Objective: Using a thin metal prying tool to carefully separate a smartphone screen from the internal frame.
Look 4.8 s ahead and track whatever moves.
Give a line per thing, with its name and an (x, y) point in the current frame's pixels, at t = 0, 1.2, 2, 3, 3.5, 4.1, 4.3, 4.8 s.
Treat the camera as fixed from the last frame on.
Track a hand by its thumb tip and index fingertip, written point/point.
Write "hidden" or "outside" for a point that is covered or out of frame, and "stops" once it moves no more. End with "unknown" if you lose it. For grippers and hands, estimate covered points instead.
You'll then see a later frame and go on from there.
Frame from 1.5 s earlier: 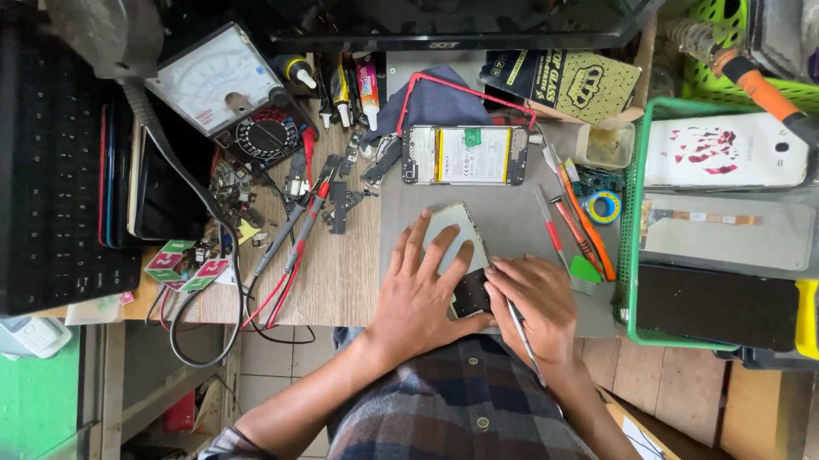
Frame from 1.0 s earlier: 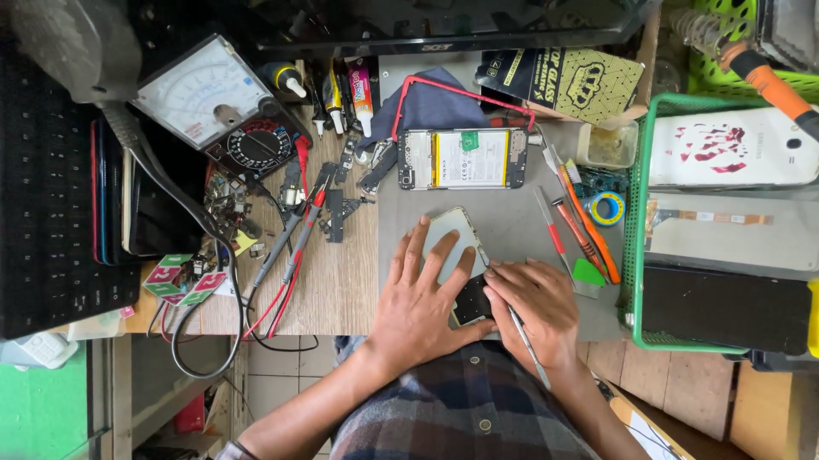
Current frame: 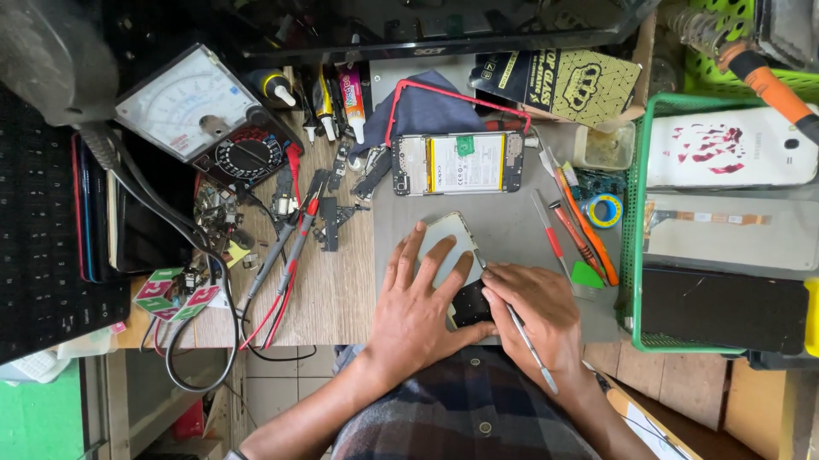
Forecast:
thin metal prying tool: (518, 325) (512, 317) (505, 316) stops
left hand: (500, 327)/(470, 257) (490, 308)/(469, 252) stops
right hand: (488, 288)/(483, 277) (483, 274)/(479, 264) stops

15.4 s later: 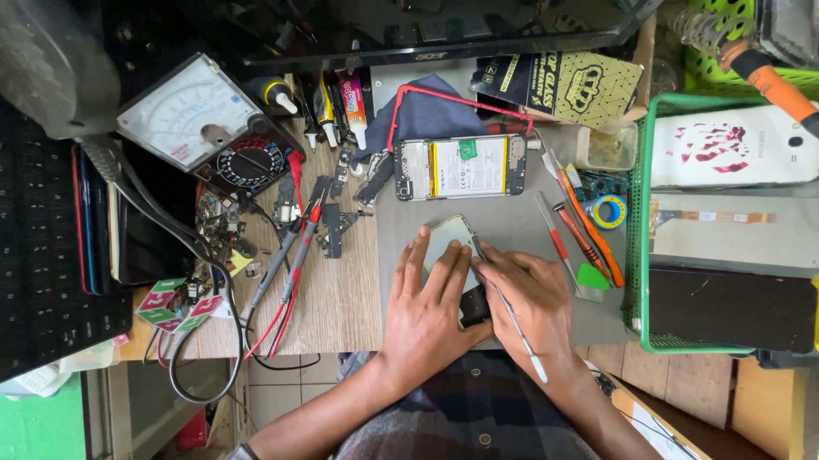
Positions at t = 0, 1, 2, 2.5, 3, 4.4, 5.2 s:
thin metal prying tool: (509, 310) (523, 316) (552, 309) (530, 311) (528, 314) (501, 300) (494, 289)
right hand: (484, 272)/(475, 259) (489, 282)/(486, 267) (521, 283)/(526, 264) (550, 322)/(514, 295) (517, 306)/(506, 280) (501, 295)/(488, 267) (503, 294)/(485, 259)

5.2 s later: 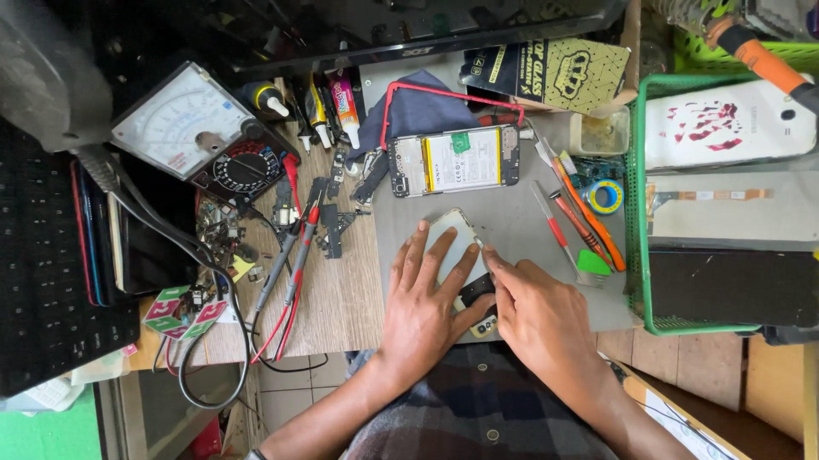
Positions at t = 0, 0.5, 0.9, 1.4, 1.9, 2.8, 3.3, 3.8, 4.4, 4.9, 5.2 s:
thin metal prying tool: (494, 281) (493, 279) (494, 282) (491, 278) (492, 275) (489, 273) (488, 273) (491, 276) (493, 277) (520, 276) (532, 293)
left hand: (496, 295)/(476, 248) (495, 293)/(476, 248) (495, 294)/(475, 246) (494, 293)/(474, 247) (493, 293)/(475, 246) (491, 289)/(474, 245) (488, 292)/(472, 246) (494, 292)/(471, 246) (494, 291)/(470, 247) (495, 290)/(465, 229) (495, 290)/(477, 234)
right hand: (503, 286)/(483, 251) (501, 280)/(483, 246) (504, 287)/(488, 257) (500, 280)/(483, 245) (499, 280)/(483, 247) (498, 274)/(478, 247) (498, 277)/(476, 246) (496, 279)/(481, 256) (502, 281)/(484, 248) (509, 273)/(502, 241) (516, 287)/(507, 255)

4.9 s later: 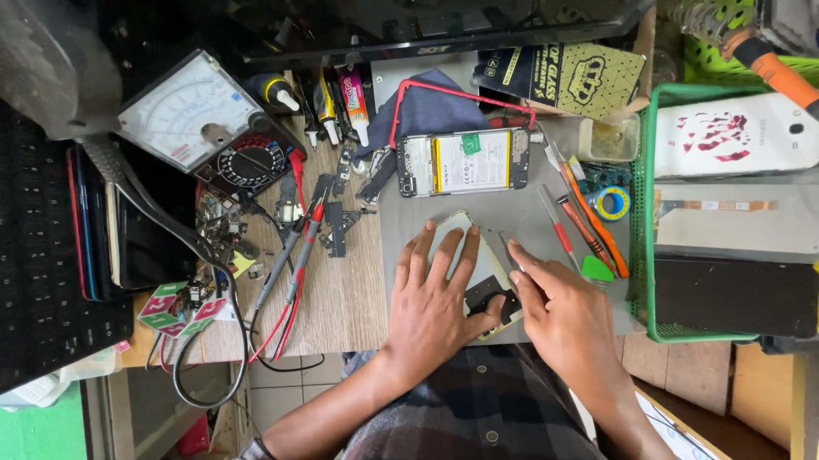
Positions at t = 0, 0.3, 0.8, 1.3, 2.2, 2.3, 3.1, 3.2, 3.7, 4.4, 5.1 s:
thin metal prying tool: (527, 280) (539, 297) (508, 290) (494, 276) (493, 274) stops
left hand: (502, 294)/(475, 231) (503, 293)/(487, 236) (503, 295)/(486, 249) (496, 292)/(479, 248) (504, 301)/(475, 237) stops
right hand: (516, 277)/(510, 244) (523, 290)/(515, 258) (510, 291)/(498, 265) (502, 282)/(485, 244) (502, 279)/(483, 245) (501, 277)/(481, 241) (499, 271)/(483, 238) (503, 283)/(483, 249) (501, 281)/(483, 245) (496, 267)/(480, 234) (498, 272)/(477, 245)

